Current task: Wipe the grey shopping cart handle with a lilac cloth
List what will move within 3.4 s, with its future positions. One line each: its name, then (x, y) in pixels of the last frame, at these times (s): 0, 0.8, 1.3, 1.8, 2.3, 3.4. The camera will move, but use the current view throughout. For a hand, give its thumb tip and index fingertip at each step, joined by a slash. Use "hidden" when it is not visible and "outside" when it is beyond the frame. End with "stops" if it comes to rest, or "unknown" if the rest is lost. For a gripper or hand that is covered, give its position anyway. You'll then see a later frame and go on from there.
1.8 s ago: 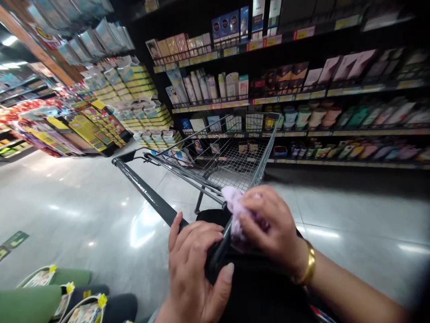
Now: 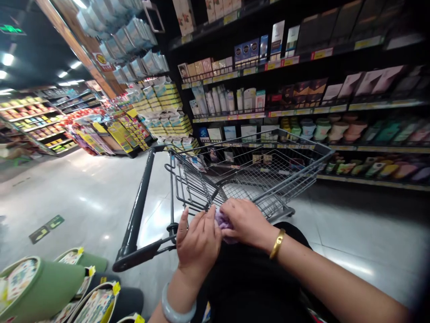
grey wire shopping cart: (235, 179) (248, 177) (255, 173) (255, 173) (257, 173) (254, 169)
lilac cloth: (225, 225) (220, 198) (225, 191) (220, 194) (235, 191) (257, 184)
left hand: (215, 225)/(216, 207) (208, 200)/(209, 203) (211, 192)/(207, 199) (211, 192)/(207, 198) (210, 191)/(207, 199) (226, 182)/(225, 187)
right hand: (219, 232)/(224, 214) (219, 207)/(224, 198) (219, 180)/(220, 174) (219, 203)/(220, 189) (238, 198)/(231, 187) (260, 186)/(256, 180)

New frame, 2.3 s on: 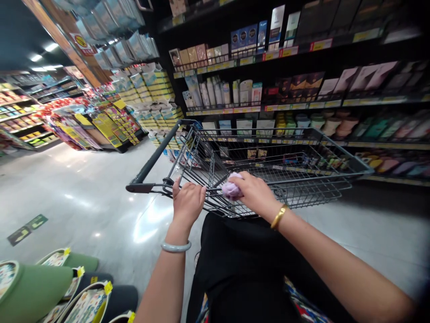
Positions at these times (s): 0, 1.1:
lilac cloth: (232, 187) (253, 180)
left hand: (205, 187)/(202, 195) (222, 178)/(221, 183)
right hand: (234, 194)/(227, 183) (256, 182)/(252, 175)

